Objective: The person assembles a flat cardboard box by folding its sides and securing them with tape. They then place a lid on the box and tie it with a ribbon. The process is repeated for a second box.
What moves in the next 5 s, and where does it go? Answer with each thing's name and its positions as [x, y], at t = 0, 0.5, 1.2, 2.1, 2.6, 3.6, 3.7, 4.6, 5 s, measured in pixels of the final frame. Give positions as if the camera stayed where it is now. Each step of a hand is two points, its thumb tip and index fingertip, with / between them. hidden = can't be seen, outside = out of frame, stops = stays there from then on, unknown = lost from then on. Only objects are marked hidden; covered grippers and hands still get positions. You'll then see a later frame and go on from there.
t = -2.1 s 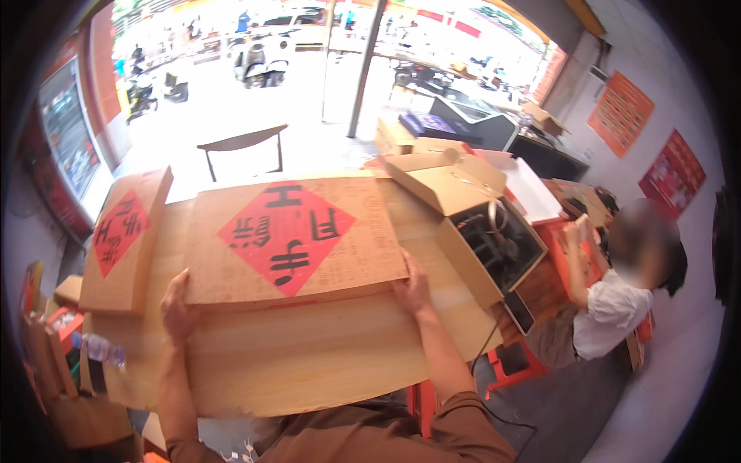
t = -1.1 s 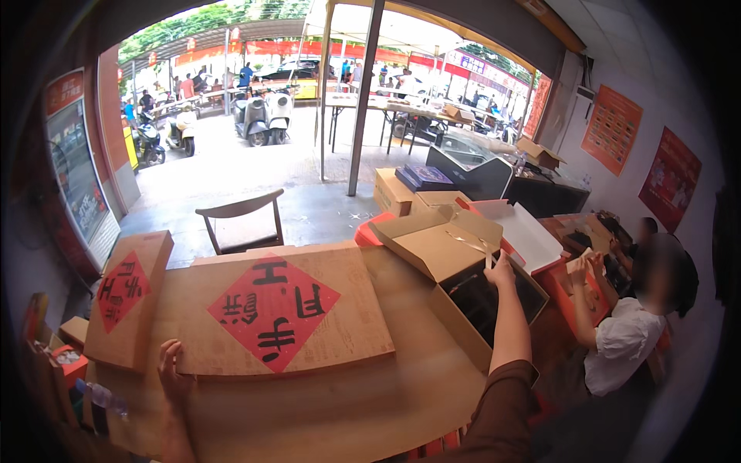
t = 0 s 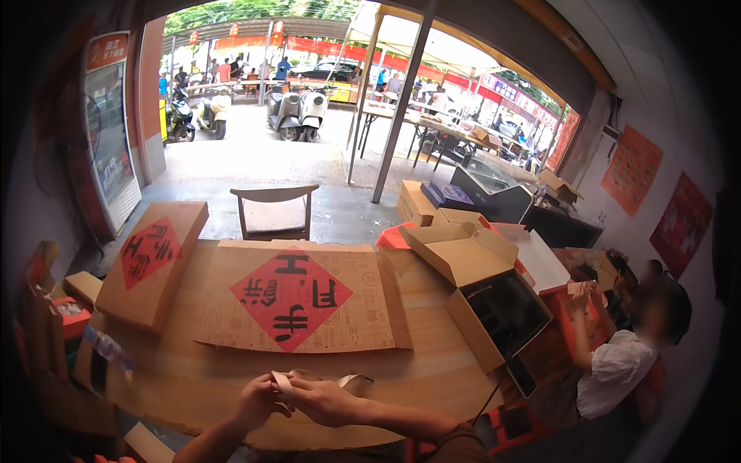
beige ribbon handle: [285, 383] [244, 367] [245, 400] [277, 401] [261, 392] [262, 410] [263, 410] [262, 397] [267, 396]
beige ribbon handle: [351, 381] [343, 398] [426, 393] stops
left hand: [266, 380]/[289, 375] [224, 373]/[233, 363] [253, 354]/[251, 355] [266, 383]/[267, 378] [250, 343]/[254, 333] [245, 348]/[252, 340] [246, 347]/[253, 338] [248, 345]/[252, 355] [247, 344]/[249, 350]
right hand: [294, 401]/[274, 386] [358, 383]/[345, 379] [330, 376]/[328, 370] [279, 381]/[271, 370] [281, 367]/[276, 365] [295, 345]/[280, 348] [296, 346]/[280, 347] [300, 339]/[284, 336] [299, 338]/[285, 337]

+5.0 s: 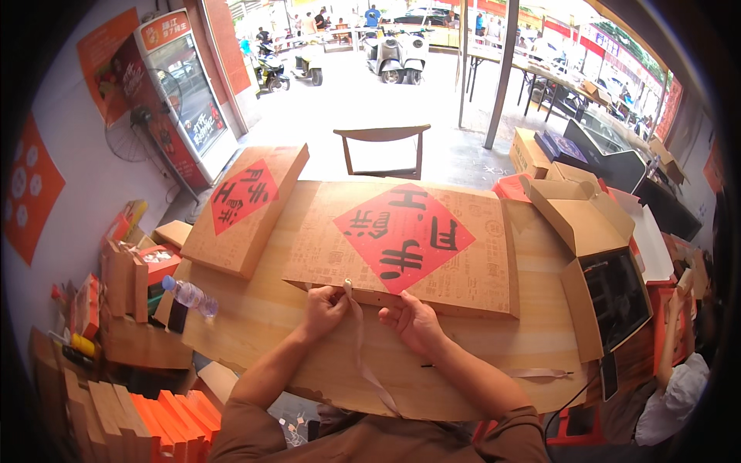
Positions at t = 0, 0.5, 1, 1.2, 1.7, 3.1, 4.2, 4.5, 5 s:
brown paper gift bag with red diamond label: [403, 241] [405, 248] [412, 245] [418, 241] [425, 239] [410, 235] stops
beige ribbon handle: [358, 350] [369, 330] [397, 311] [426, 325] [385, 295] [357, 288] [338, 295] [341, 296] [403, 319]
left hand: [345, 292]/[346, 298] [392, 419]/[404, 403] [412, 350]/[423, 349] [428, 290]/[442, 284] [428, 293]/[437, 289] [420, 293]/[420, 290] [427, 294]/[432, 290] [427, 290]/[428, 284] [408, 309]/[402, 297]
right hand: [404, 291]/[389, 288] [402, 294]/[384, 295] [398, 296]/[383, 296] [405, 293]/[388, 296] [405, 290]/[391, 292] [426, 296]/[410, 291] [424, 293]/[416, 292] [423, 288]/[408, 291] [424, 291]/[419, 284]

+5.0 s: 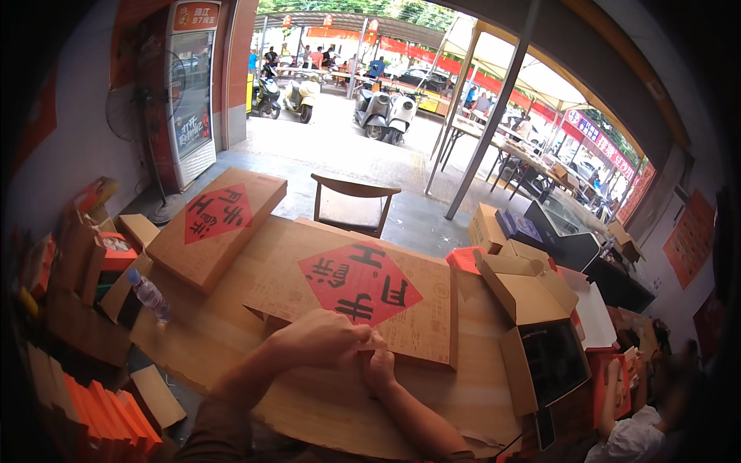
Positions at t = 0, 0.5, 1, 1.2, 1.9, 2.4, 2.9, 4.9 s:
brown paper gift bag with red diamond label: [361, 289] [360, 290] [355, 289] [356, 287] [361, 285] [370, 282] [370, 279] [377, 284]
beige ribbon handle: [364, 351] [364, 306] [385, 345] stops
left hand: [356, 351]/[352, 339] [347, 295]/[345, 285] [371, 417]/[372, 412] [386, 412]/[384, 410] [388, 408]/[385, 406] [381, 392]/[374, 389] [333, 345]/[335, 338] [340, 346]/[341, 340]
right hand: [369, 339]/[365, 332] [367, 340]/[369, 331] [377, 334]/[365, 341] [381, 330]/[366, 329] [390, 321]/[378, 318] [407, 311]/[396, 309] [407, 313]/[398, 309] [374, 335]/[355, 305]

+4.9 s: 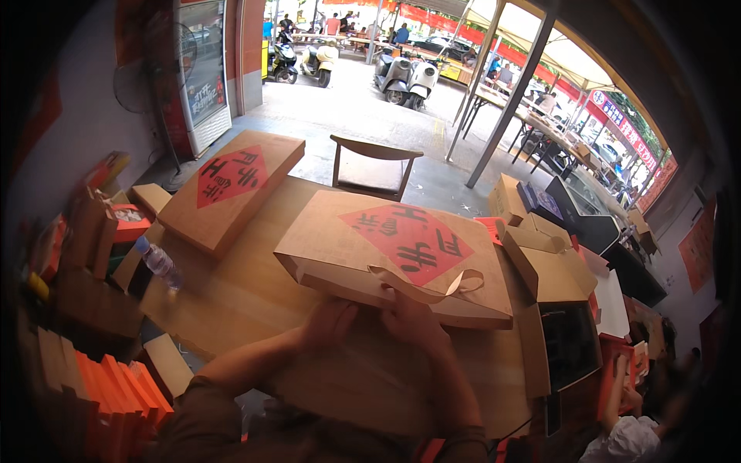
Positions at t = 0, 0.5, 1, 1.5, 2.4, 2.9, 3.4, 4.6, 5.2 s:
brown paper gift bag with red diamond label: [399, 249] [386, 255] [385, 254] [384, 254] [383, 254] [382, 254] [385, 257] [387, 255] [373, 248]
beige ribbon handle: hidden [383, 380] [380, 382] [382, 383] [384, 380] [384, 378] [369, 368] [370, 364] [336, 340]
left hand: [358, 313]/[359, 307] [364, 316]/[371, 304] [368, 317]/[374, 307] [368, 318]/[373, 313] [363, 314]/[370, 307] [364, 312]/[366, 304] [369, 318]/[370, 311] [353, 313]/[360, 304] [377, 387]/[379, 379]
right hand: [394, 303]/[377, 270] [379, 312]/[363, 289] [376, 317]/[361, 290] [374, 317]/[360, 292] [371, 315]/[364, 296] [368, 311]/[355, 294] [366, 304]/[363, 278] [430, 308]/[434, 305] [385, 310]/[385, 302]

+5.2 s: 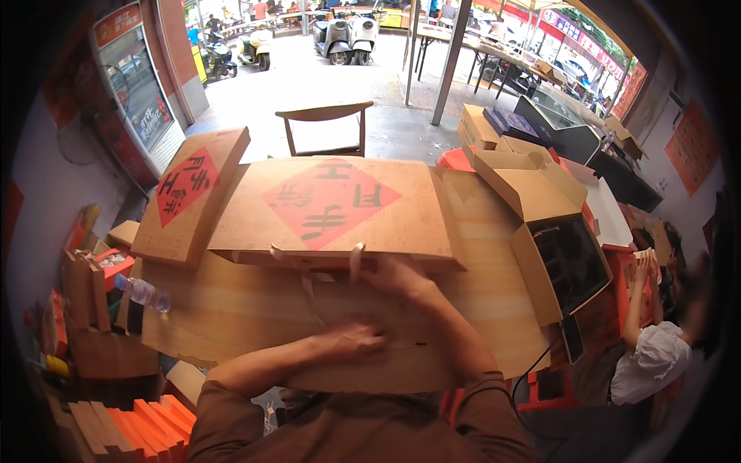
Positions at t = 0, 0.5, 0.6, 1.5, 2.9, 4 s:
brown paper gift bag with red diamond label: [333, 208] [331, 210] [331, 210] [317, 205] stops
beige ribbon handle: [318, 313] [298, 304] [298, 304] [286, 297] stops
left hand: [377, 351]/[377, 341] [364, 324]/[365, 319] [363, 326]/[363, 320] [364, 325]/[358, 317] [347, 276]/[354, 289] [347, 277]/[356, 291]
right hand: [363, 268]/[362, 260] [384, 289]/[368, 264] [391, 286]/[378, 262] [368, 272]/[356, 241] [354, 273]/[355, 247] [351, 278]/[353, 256]

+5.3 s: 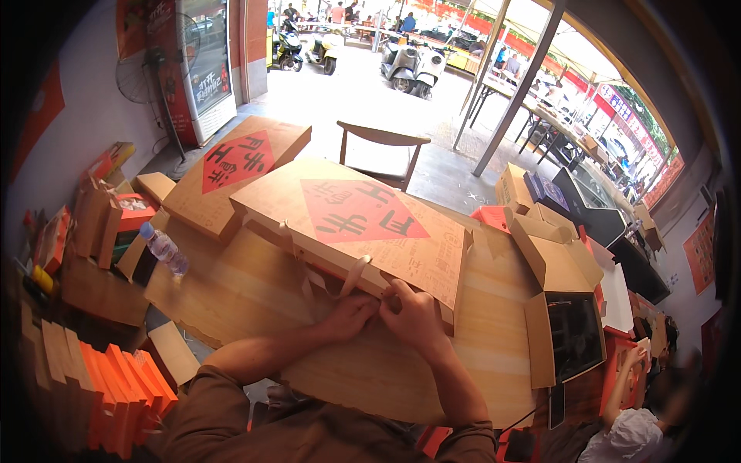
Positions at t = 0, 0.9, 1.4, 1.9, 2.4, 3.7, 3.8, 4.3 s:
left hand: [375, 304]/[373, 318] [379, 309]/[382, 310] [377, 312]/[376, 317] [375, 326]/[377, 325] [377, 304]/[382, 299] [372, 294]/[378, 302] [372, 293]/[378, 300] [376, 298]/[383, 305]
right hand: [386, 302]/[385, 278] [386, 300]/[388, 299] [392, 297]/[394, 293] [403, 311]/[399, 293] [393, 301]/[393, 291] [391, 302]/[388, 283] [391, 301]/[387, 284] [388, 306]/[383, 291]

